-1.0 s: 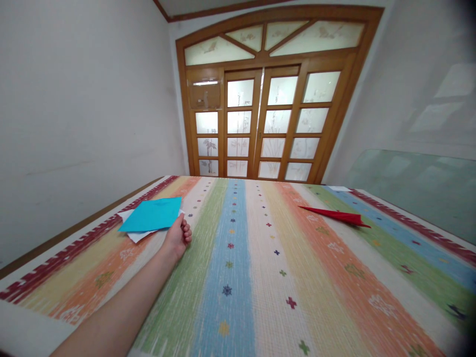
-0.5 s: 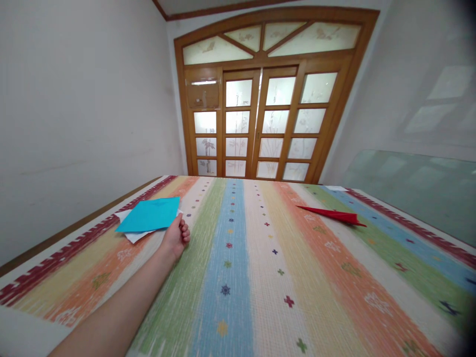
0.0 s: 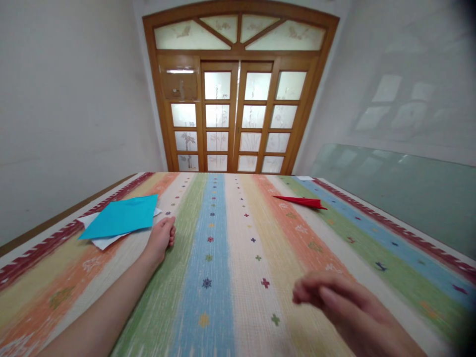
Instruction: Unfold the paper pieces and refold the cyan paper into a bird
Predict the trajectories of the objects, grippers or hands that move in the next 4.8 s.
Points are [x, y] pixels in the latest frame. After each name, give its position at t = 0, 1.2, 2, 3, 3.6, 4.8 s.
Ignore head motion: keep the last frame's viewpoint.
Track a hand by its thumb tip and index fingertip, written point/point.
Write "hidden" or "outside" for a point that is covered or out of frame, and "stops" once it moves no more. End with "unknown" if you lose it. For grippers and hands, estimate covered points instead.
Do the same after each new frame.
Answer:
red origami paper: [302, 201] [294, 197] [222, 262] [229, 267] [230, 270] [224, 262]
left hand: [178, 218]/[172, 229] [192, 229]/[185, 237] [224, 253]/[220, 229] [221, 256]/[227, 245] [223, 270]/[228, 237] [209, 247]/[213, 234]
right hand: [314, 288]/[298, 278] [293, 210]/[290, 207] [236, 261]/[234, 252] [235, 268]/[235, 248] [236, 269]/[234, 246] [242, 254]/[236, 236]

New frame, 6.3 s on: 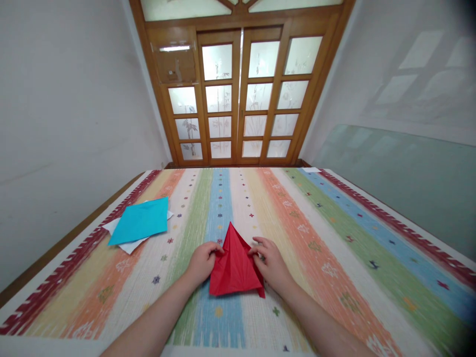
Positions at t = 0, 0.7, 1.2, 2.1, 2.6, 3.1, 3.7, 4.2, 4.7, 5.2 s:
red origami paper: [235, 265] [236, 266] [235, 266] [236, 264] [232, 268] [235, 279] [239, 294] [241, 290] [245, 287] [244, 284]
left hand: [212, 255]/[223, 255] [216, 257]/[227, 255] [216, 257]/[226, 251] [218, 253]/[225, 243] [212, 241]/[211, 230] [214, 253]/[212, 246] [213, 271]/[216, 260] [213, 269]/[206, 258] [220, 249]/[214, 250] [226, 254]/[224, 245]
right hand: [257, 255]/[249, 256] [255, 259]/[245, 253] [253, 259]/[244, 253] [252, 249]/[247, 243] [260, 242]/[257, 238] [260, 245]/[260, 246] [263, 256]/[253, 259] [264, 250]/[256, 252] [261, 250]/[254, 251] [259, 255]/[249, 255]

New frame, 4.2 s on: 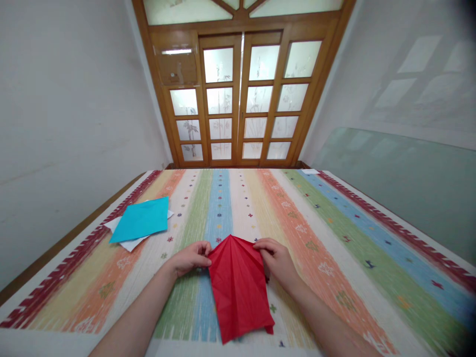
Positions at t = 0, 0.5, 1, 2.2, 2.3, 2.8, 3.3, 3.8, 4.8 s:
red origami paper: [239, 287] [243, 284] [242, 281] [235, 290] [236, 289] [235, 283] [234, 287] [233, 280] [234, 276]
left hand: [212, 266]/[205, 256] [219, 247]/[213, 248] [225, 252]/[223, 244] [218, 255]/[217, 252] [218, 254]/[217, 254] [217, 249]/[217, 240] [215, 249]/[216, 246] [214, 245]/[214, 241] [213, 245]/[213, 240]
right hand: [262, 248]/[254, 250] [259, 249]/[252, 250] [257, 253]/[248, 253] [259, 258]/[253, 259] [259, 255]/[253, 256] [256, 250]/[252, 245] [255, 252]/[251, 249] [259, 245]/[253, 242] [255, 251]/[253, 245]

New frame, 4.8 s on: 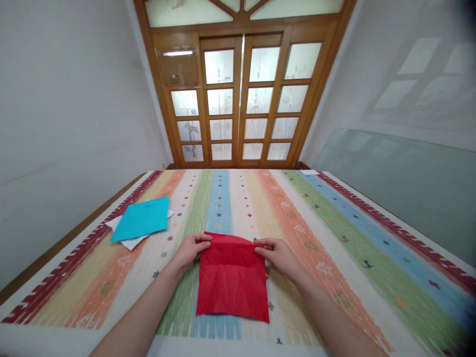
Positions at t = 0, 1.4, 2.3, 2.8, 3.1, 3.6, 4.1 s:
red origami paper: [233, 275] [236, 263] [161, 196] [145, 213] stops
left hand: [212, 244]/[212, 239] [211, 240]/[206, 230] [136, 209]/[136, 203] [127, 226]/[123, 221] [175, 219]/[174, 213] [210, 239]/[210, 230] [209, 241]/[211, 230]
right hand: [254, 249]/[252, 244] [259, 240]/[257, 230] [260, 240]/[258, 229] [260, 241]/[256, 234] [259, 243]/[254, 240] [260, 245]/[253, 243] [259, 245]/[253, 245]

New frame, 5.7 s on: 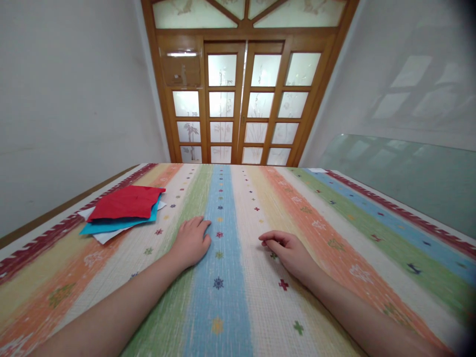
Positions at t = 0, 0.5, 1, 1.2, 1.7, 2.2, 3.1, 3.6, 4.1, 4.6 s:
left hand: [207, 235]/[210, 224] [207, 236]/[210, 225] [207, 236]/[210, 224] [207, 236]/[210, 225] [207, 240]/[209, 227] [207, 240]/[209, 228] [207, 241]/[209, 228] [210, 240]/[212, 227] [179, 211]/[179, 205] [146, 212]/[146, 211]
right hand: [266, 242]/[259, 242] [267, 241]/[259, 240] [266, 251]/[258, 253] [268, 253]/[259, 255] [268, 256]/[258, 257] stops

